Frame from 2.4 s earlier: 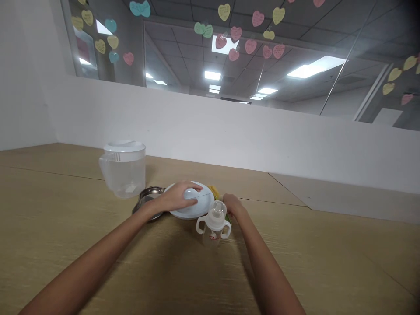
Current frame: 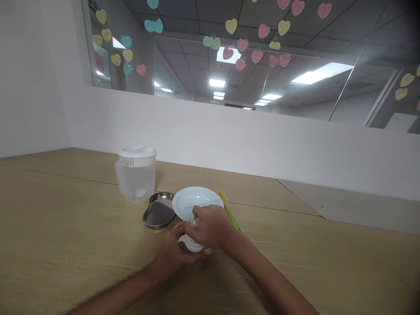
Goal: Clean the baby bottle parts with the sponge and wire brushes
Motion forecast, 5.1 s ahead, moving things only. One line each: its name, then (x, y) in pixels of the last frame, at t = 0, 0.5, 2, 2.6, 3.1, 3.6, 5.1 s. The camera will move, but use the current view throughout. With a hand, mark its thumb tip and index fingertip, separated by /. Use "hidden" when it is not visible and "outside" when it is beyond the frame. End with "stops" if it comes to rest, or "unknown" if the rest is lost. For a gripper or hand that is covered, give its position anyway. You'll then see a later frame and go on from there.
white screw collar ring: hidden (194, 236) (197, 235) (193, 236) (197, 242) (197, 238) (228, 175)
clear silicone nipple: hidden hidden (199, 226) (197, 227) (200, 235) (200, 229) (236, 172)
left hand: (204, 256)/(199, 233) (203, 253)/(197, 229) (204, 257)/(202, 232) (203, 254)/(202, 233) (201, 264)/(201, 241) (202, 262)/(203, 237) (215, 179)/(215, 184)
right hand: (187, 223)/(198, 224) (189, 237)/(194, 223) (197, 211)/(197, 218) (184, 237)/(200, 231) (204, 254)/(188, 241) (199, 226)/(195, 228) (245, 170)/(247, 168)

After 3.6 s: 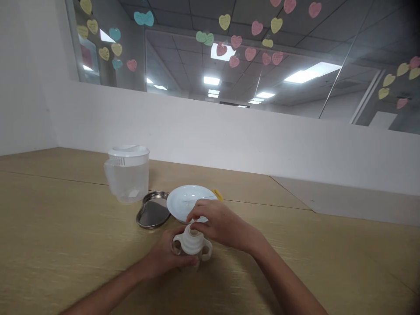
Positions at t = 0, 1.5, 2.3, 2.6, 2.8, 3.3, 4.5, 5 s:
white screw collar ring: (193, 237) (225, 172) (215, 181) (213, 183) (213, 184) (209, 188) (205, 195) (206, 193)
clear silicone nipple: (195, 228) (233, 169) (223, 176) (220, 178) (220, 179) (215, 183) (212, 194) (212, 192)
translucent vent straw: hidden (205, 186) (194, 203) (195, 205) hidden hidden hidden hidden
left hand: (197, 261)/(198, 236) (209, 177)/(209, 182) (199, 197)/(198, 201) (199, 204)/(199, 206) (201, 207)/(201, 207) (214, 201)/(218, 182) (214, 207)/(222, 194) (213, 205)/(220, 184)
right hand: (193, 226)/(189, 227) (239, 167)/(241, 165) (229, 174)/(230, 171) (226, 175)/(227, 173) (224, 176)/(225, 174) (219, 177)/(219, 177) (209, 187)/(213, 204) (213, 184)/(213, 202)

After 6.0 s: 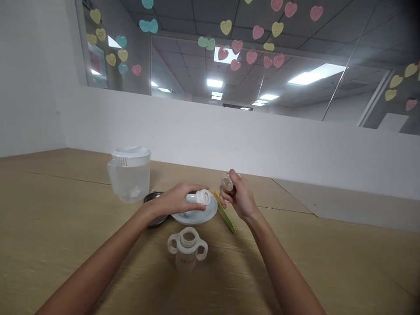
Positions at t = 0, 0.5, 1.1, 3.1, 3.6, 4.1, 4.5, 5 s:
white screw collar ring: (203, 198) (182, 200) (181, 205) stops
clear silicone nipple: (227, 183) (204, 203) (201, 209) (199, 212) stops
clear pitcher with white lid: (131, 174) (131, 174) (131, 174) (132, 174) (129, 151) (129, 171) (129, 190) (134, 188)
left hand: (205, 208)/(213, 192) (184, 206)/(186, 195) (182, 210)/(182, 204) (118, 160)/(120, 170) (93, 131)/(103, 142) unknown
right hand: (229, 171)/(231, 191) (202, 208)/(202, 201) (204, 211)/(198, 208) (217, 186)/(214, 191) (223, 180)/(221, 185) stops

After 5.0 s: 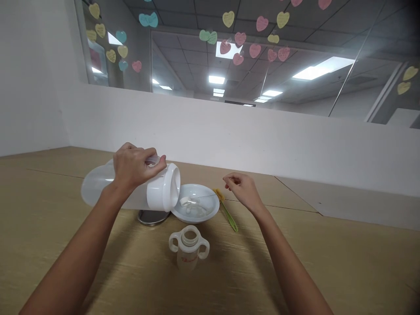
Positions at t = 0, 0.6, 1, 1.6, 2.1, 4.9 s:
clear pitcher with white lid: (133, 186) (133, 186) (133, 186) (141, 180) (149, 197) hidden
left hand: (161, 158)/(152, 165) (162, 158)/(153, 165) (163, 158)/(154, 164) (127, 141)/(122, 156) (142, 144)/(126, 162) unknown

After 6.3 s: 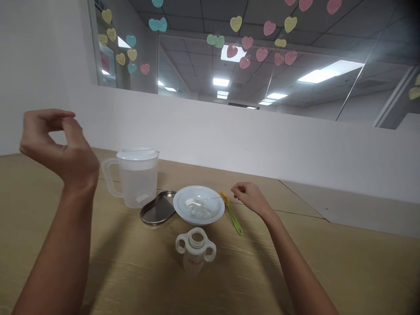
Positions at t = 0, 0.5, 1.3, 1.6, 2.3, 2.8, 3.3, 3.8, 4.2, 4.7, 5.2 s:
translucent vent straw: (197, 211) (197, 211) (197, 211) (197, 211) hidden hidden (199, 176) (191, 163) (188, 163) (200, 177) (191, 170)
yellow sponge brush with green handle: (231, 214) (231, 214) (228, 207) (229, 207) (244, 205) (244, 165) (217, 173) (218, 176) (218, 180) (221, 177) (221, 181)
left hand: (72, 129)/(79, 117) (187, 158)/(187, 162) (190, 173)/(191, 178) (193, 179)/(193, 182) (209, 200)/(206, 205) (205, 189)/(202, 194) (197, 170)/(200, 175) (191, 161)/(190, 164) (190, 161)/(184, 168) (201, 171)/(195, 183) (192, 166)/(186, 174)
right hand: (235, 189)/(232, 194) (238, 205)/(236, 210) (228, 214)/(232, 215) (227, 214)/(231, 214) (246, 210)/(243, 214) (244, 172)/(243, 178) (221, 181)/(220, 186) (224, 185)/(229, 198) (225, 189)/(232, 202) (228, 188)/(230, 198) (231, 191)/(235, 202)

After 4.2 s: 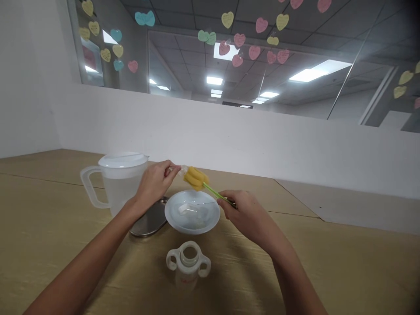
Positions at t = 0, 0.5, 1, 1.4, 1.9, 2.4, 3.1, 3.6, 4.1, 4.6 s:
clear bottle cap: hidden hidden hidden hidden hidden hidden hidden (196, 208) (182, 168) (188, 175)
translucent vent straw: (180, 170) (193, 184) (183, 177) (184, 175) (159, 197) (153, 212) hidden hidden (150, 211) hidden
yellow sponge brush with green handle: (212, 190) (215, 186) (215, 190) (214, 196) (220, 184) (218, 185) (220, 184) (222, 183) (223, 190) (222, 193)
left hand: (181, 168)/(175, 175) (194, 180)/(187, 192) (184, 174)/(177, 182) (187, 175)/(177, 185) (167, 189)/(161, 193) (165, 205)/(160, 208) (189, 205)/(192, 201) (191, 209)/(196, 200) (181, 170)/(181, 161) (194, 174)/(196, 170)
right hand: (220, 200)/(227, 215) (223, 198)/(225, 210) (226, 202)/(231, 214) (227, 208)/(236, 220) (230, 196)/(230, 208) (227, 197)/(225, 208) (230, 196)/(228, 206) (232, 195)/(230, 206) (235, 199)/(238, 214) (232, 203)/(229, 215)

